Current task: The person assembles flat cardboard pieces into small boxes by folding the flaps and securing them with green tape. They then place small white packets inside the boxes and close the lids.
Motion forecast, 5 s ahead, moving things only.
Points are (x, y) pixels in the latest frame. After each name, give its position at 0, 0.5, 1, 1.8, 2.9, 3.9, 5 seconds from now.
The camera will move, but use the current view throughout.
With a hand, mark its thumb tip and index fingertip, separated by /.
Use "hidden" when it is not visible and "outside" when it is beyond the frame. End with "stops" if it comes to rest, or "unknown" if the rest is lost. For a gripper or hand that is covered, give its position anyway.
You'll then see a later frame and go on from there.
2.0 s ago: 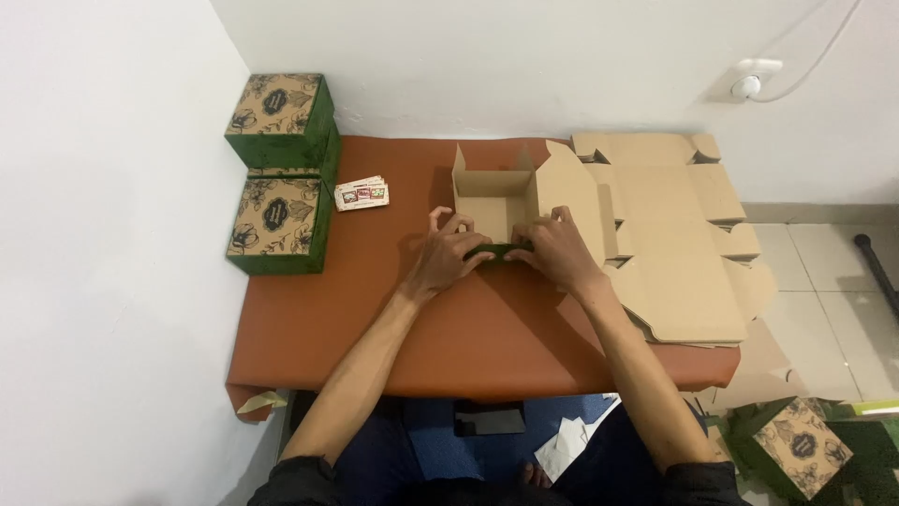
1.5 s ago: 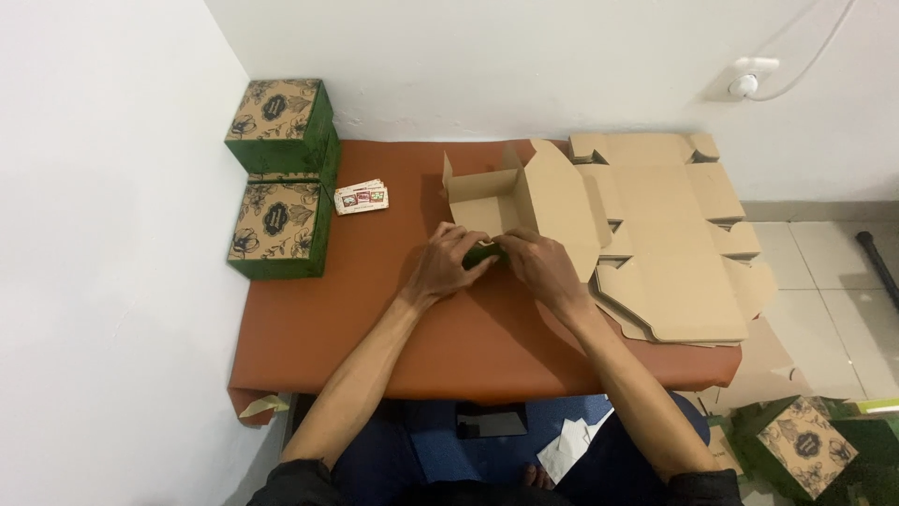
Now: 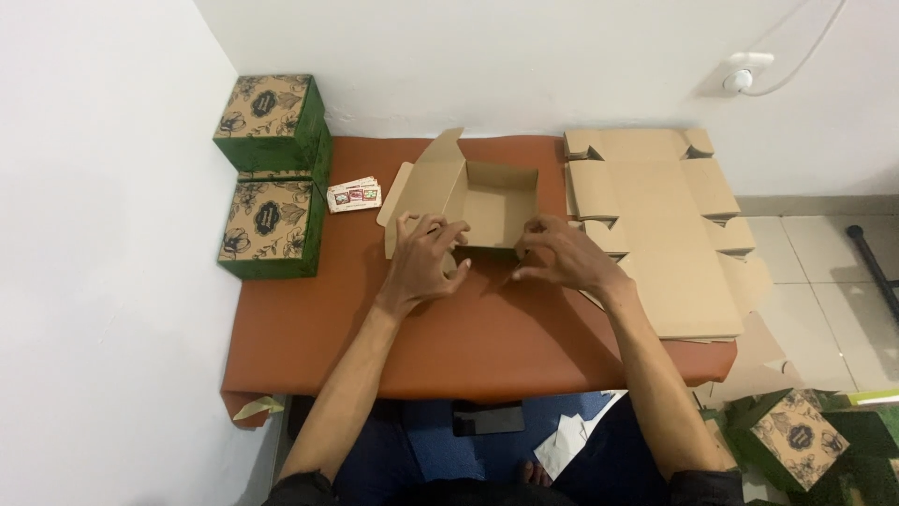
left hand: (467, 261)/(470, 230) (468, 269)/(479, 224) (452, 280)/(472, 247) (456, 283)/(483, 245) (458, 281)/(484, 248) (465, 272)/(481, 248) (469, 240)/(463, 232)
right hand: (518, 279)/(523, 260) (516, 232)/(518, 223) (511, 237)/(519, 235) (517, 231)/(525, 229) (506, 244)/(515, 235) (501, 242)/(518, 240) (504, 254)/(512, 244)

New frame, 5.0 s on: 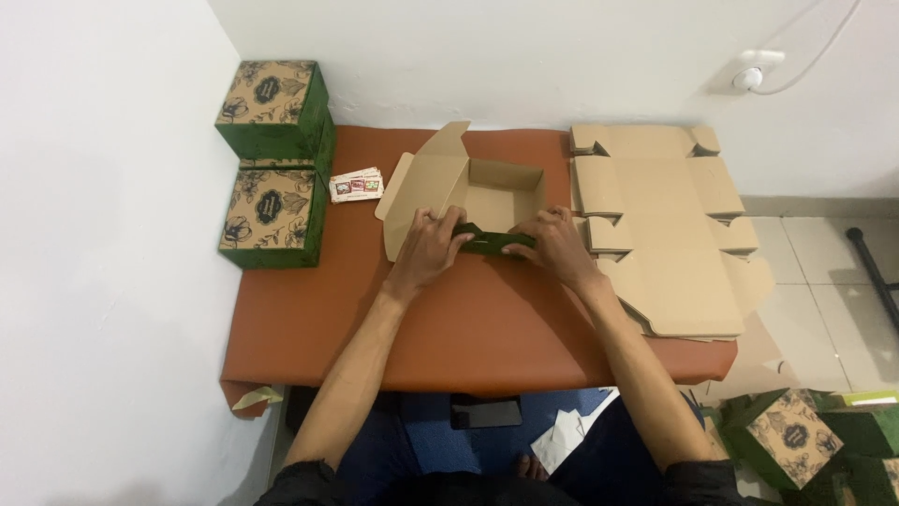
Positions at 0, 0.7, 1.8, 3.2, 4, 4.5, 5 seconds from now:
small white printed packet: (357, 187) (357, 187) (357, 187) (357, 187) (358, 183) (491, 213) (498, 210)
left hand: (472, 233)/(466, 225) (475, 239)/(473, 234) (482, 248)/(483, 238) (396, 212)/(393, 189) (367, 197)/(371, 188) (487, 236)/(497, 231) (467, 210)/(469, 192)
right hand: (507, 248)/(515, 238) (502, 253)/(508, 240) (501, 253)/(509, 241) (540, 223)/(544, 227) (536, 209)/(548, 217) (505, 226)/(506, 200) (521, 212)/(530, 198)

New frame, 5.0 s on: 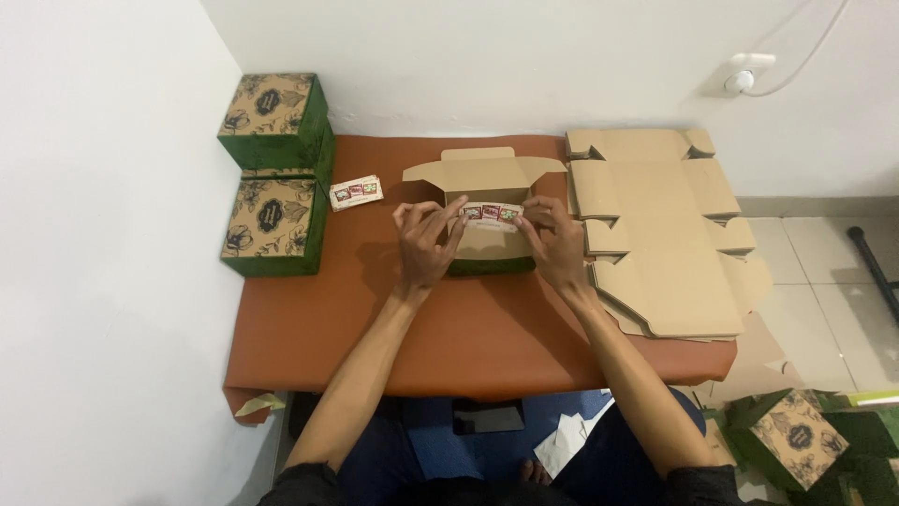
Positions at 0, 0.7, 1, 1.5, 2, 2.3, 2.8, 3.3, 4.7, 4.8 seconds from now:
small white printed packet: (492, 215) (491, 247) (491, 247) (491, 247) (491, 247) (491, 247) (491, 247) (491, 247) hidden hidden
left hand: (464, 215)/(464, 197) (427, 201)/(415, 180) (438, 202)/(433, 177) (441, 202)/(398, 173) (430, 200)/(429, 195) (434, 213)/(430, 172) (440, 225)/(441, 188) (447, 225)/(454, 198) (455, 234)/(469, 210) (454, 233)/(468, 211)
right hand: (516, 217)/(526, 203) (550, 209)/(557, 187) (545, 203)/(570, 174) (559, 206)/(587, 161) (573, 204)/(580, 190) (550, 209)/(552, 201) (554, 225)/(542, 185) (540, 229)/(530, 198) (524, 243)/(516, 208) (524, 241)/(516, 206)

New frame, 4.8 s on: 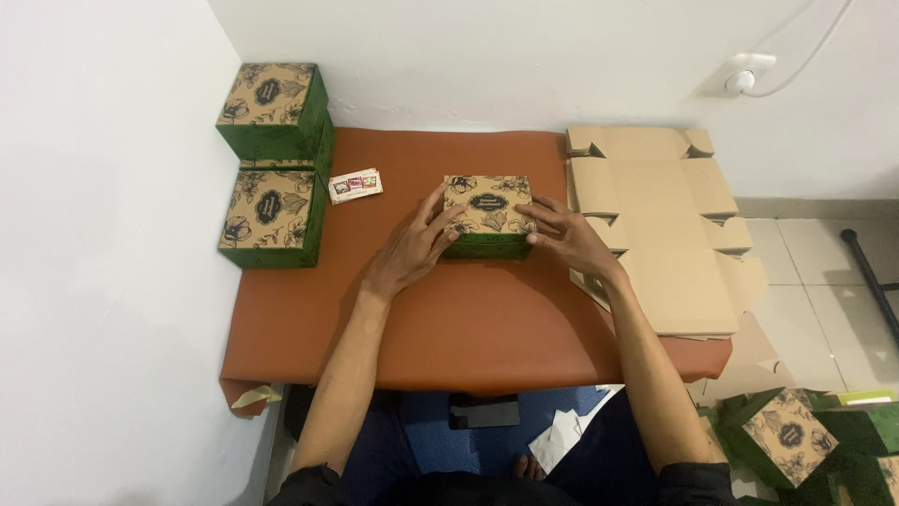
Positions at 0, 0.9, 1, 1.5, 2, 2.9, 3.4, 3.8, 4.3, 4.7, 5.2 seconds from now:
green and tan floral cardboard box: (487, 215) (487, 215) (487, 216) (487, 215) (417, 203) (247, 190) (258, 181) stops
flat die-cut cardboard box blank: (659, 226) (659, 226) (659, 226) (659, 226) (659, 226) (659, 226) (659, 226) (667, 227) (663, 226) (617, 214) (490, 215)
left hand: (455, 228)/(469, 206) (469, 251)/(470, 211) (470, 263)/(475, 210) (456, 261)/(473, 213) (405, 260)/(412, 208) (325, 249)/(254, 208) (513, 239)/(509, 224) (608, 225)/(584, 230) (601, 218)/(594, 216) (560, 197)/(556, 194) (416, 208)/(409, 203)
right hand: (525, 237)/(517, 202) (499, 231)/(509, 205) (501, 230)/(505, 195) (496, 251)/(502, 194) (444, 235)/(439, 187) (322, 200)/(308, 151) (580, 178)/(582, 159) (732, 212)/(757, 215) (739, 219)/(758, 203) (701, 191)/(719, 179) (553, 224)/(553, 201)

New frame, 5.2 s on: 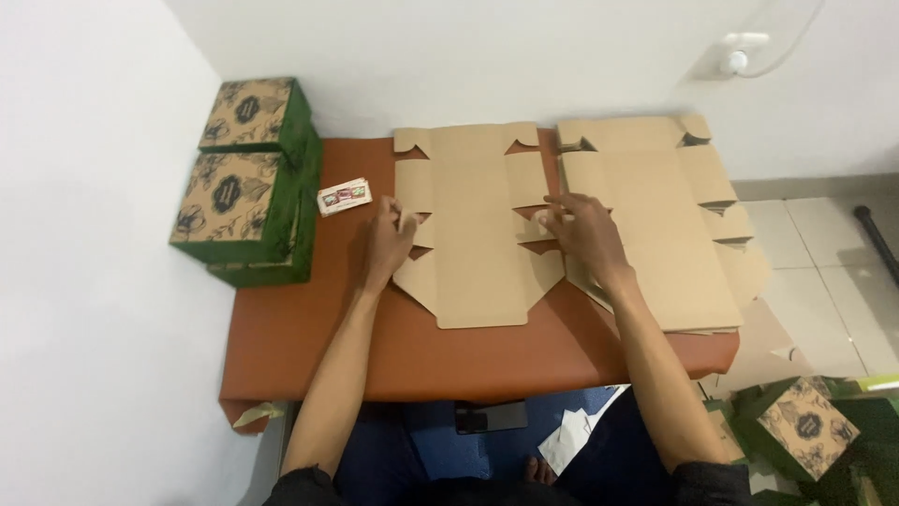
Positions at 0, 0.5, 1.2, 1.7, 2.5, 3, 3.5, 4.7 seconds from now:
flat die-cut cardboard box blank: (475, 221) (462, 204) (458, 208) (456, 208) (459, 206) (460, 208) (460, 208) (453, 209)
left hand: (406, 217)/(398, 214) (416, 212)/(403, 224) (421, 201)/(400, 190) (467, 271)/(462, 234) (404, 209)/(401, 235) (443, 241)/(441, 221) (459, 267)/(461, 253) (422, 271)/(429, 253)
right hand: (545, 223)/(543, 200) (528, 213)/(542, 178) (539, 244)/(536, 210) (511, 221)/(514, 194) (495, 267)/(494, 253) (495, 267)/(490, 245) (493, 263)/(497, 248) (501, 278)/(487, 261)

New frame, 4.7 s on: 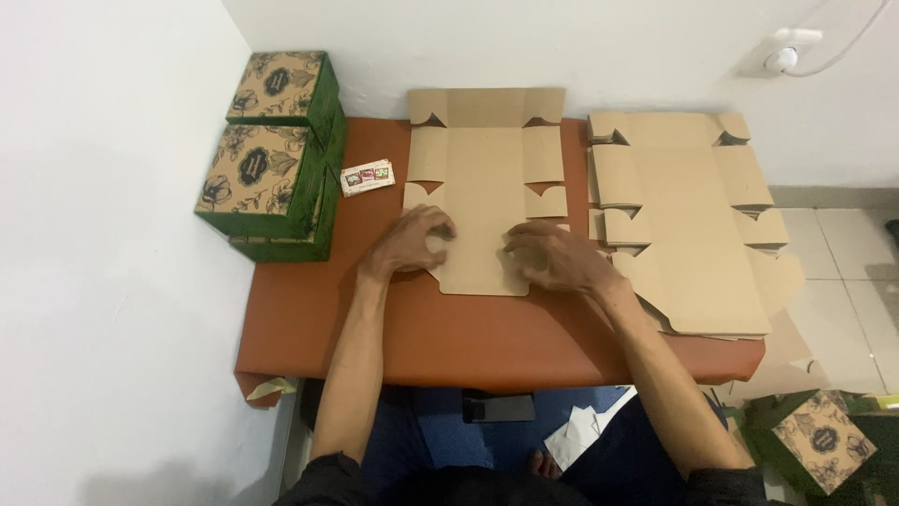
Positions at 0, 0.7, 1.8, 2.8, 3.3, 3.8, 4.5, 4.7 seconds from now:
left hand: (442, 256)/(450, 238) (469, 280)/(465, 253) (485, 270)/(496, 245) (439, 202)/(430, 186) (486, 242)/(475, 211) (488, 235)/(482, 197) (436, 221)/(429, 207) (479, 242)/(471, 228)
right hand: (523, 270)/(509, 251) (502, 280)/(503, 257) (528, 239)/(554, 189) (524, 235)/(511, 216) (522, 237)/(510, 216) (523, 233)/(502, 205) (535, 231)/(542, 213) (535, 227)/(537, 207)

